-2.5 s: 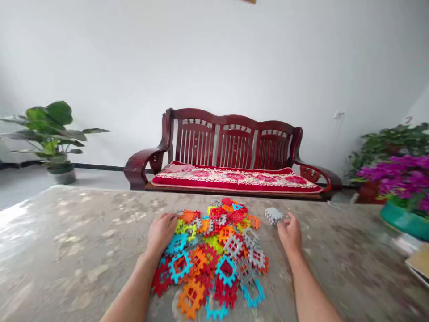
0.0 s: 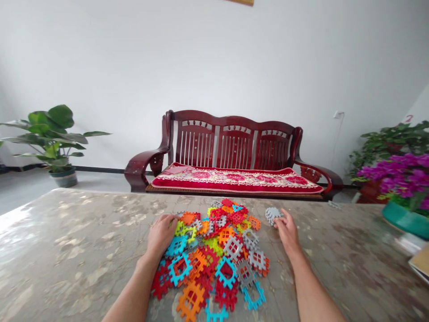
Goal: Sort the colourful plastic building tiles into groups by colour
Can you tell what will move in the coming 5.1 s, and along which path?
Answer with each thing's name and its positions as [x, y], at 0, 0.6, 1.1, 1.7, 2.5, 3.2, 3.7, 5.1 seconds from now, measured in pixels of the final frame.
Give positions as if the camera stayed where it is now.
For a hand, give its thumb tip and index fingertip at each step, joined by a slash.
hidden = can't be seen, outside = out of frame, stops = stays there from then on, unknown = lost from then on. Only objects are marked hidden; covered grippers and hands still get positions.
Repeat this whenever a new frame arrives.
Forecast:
right hand: [276, 217]/[281, 209] [279, 219]/[283, 209] [266, 220]/[286, 207] [267, 218]/[287, 208] [269, 215]/[286, 206] [275, 211]/[289, 204] [243, 220]/[243, 211] [246, 218]/[242, 225]

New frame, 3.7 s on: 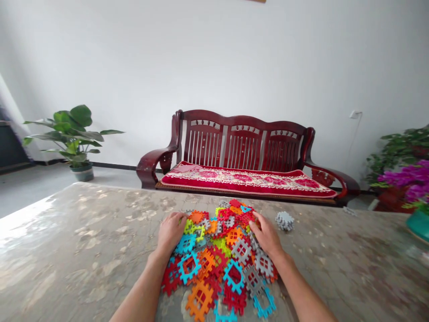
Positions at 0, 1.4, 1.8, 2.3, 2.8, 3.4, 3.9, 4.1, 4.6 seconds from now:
pile of colourful plastic tiles: [219, 254] [219, 261] [219, 261] [219, 261] [220, 264] [221, 266] [227, 265] [226, 259] [226, 248]
left hand: [184, 217]/[187, 219] [183, 213]/[187, 213] [181, 211]/[184, 211] [192, 216]/[192, 220] [190, 216]/[190, 221] [173, 207]/[177, 201] [213, 244]/[207, 219] outside/[234, 261] [225, 273]/[231, 246]
right hand: [252, 222]/[252, 213] [255, 220]/[250, 227] [253, 220]/[251, 209] [254, 218]/[251, 211] [262, 217]/[256, 210] [263, 214]/[258, 213] [264, 226]/[259, 219] [262, 234]/[256, 224] [270, 233]/[262, 227]

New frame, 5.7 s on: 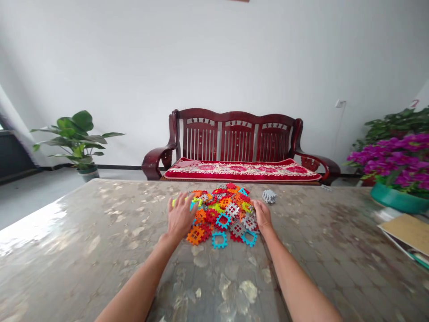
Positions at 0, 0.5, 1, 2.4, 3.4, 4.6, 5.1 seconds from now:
grey plastic tile: hidden hidden hidden [272, 208] [273, 209] [261, 206] hidden
left hand: [197, 205]/[195, 195] [183, 202]/[181, 197] stops
right hand: [255, 201]/[250, 202] [254, 199]/[250, 201] [242, 210]/[241, 201] [268, 208]/[277, 203] [272, 211]/[276, 201] [261, 206]/[258, 204] [264, 202]/[258, 198]

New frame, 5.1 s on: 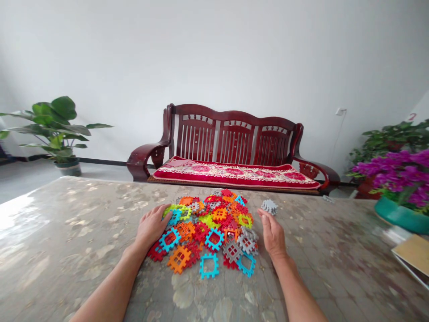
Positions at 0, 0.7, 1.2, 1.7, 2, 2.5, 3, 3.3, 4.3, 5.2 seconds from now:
red plastic tile: hidden hidden hidden hidden hidden [245, 210] [246, 211] [253, 213] [277, 223] [277, 224]
right hand: [265, 217]/[258, 211] [253, 223]/[248, 224] [257, 220]/[252, 218] [251, 222]/[250, 212] [246, 214]/[250, 204] [244, 213]/[245, 204] [244, 214]/[246, 204] [249, 215]/[253, 207] [274, 223]/[282, 218] [233, 228]/[231, 220]

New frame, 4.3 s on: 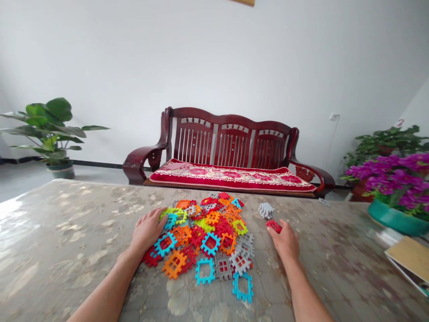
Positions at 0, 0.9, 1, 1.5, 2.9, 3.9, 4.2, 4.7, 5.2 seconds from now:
red plastic tile: hidden [225, 228] [226, 229] [240, 219] [253, 227] [274, 226] stops
orange plastic tile: [227, 242] [227, 242] [227, 243] [243, 227] [237, 230] stops
right hand: [270, 226]/[279, 221] [230, 232]/[228, 224] [229, 235]/[227, 222] [245, 223]/[241, 214] [255, 235]/[249, 219] [272, 225]/[277, 219] [270, 226]/[273, 220] [270, 225]/[273, 220] [255, 222]/[252, 218]

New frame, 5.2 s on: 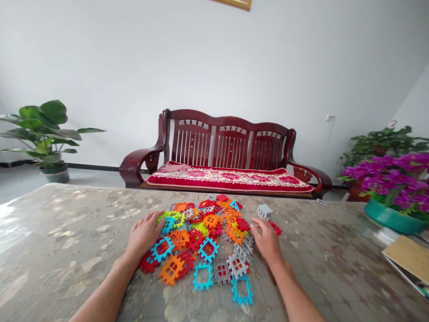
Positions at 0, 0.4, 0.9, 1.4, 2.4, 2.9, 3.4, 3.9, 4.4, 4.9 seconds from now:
right hand: [254, 225]/[251, 220] [245, 229]/[244, 220] [244, 230]/[243, 219] [246, 228]/[243, 220] [255, 223]/[251, 219] [252, 228]/[243, 221] [237, 239]/[234, 222] [239, 236]/[236, 223] [241, 233]/[237, 224] [242, 232]/[237, 225]

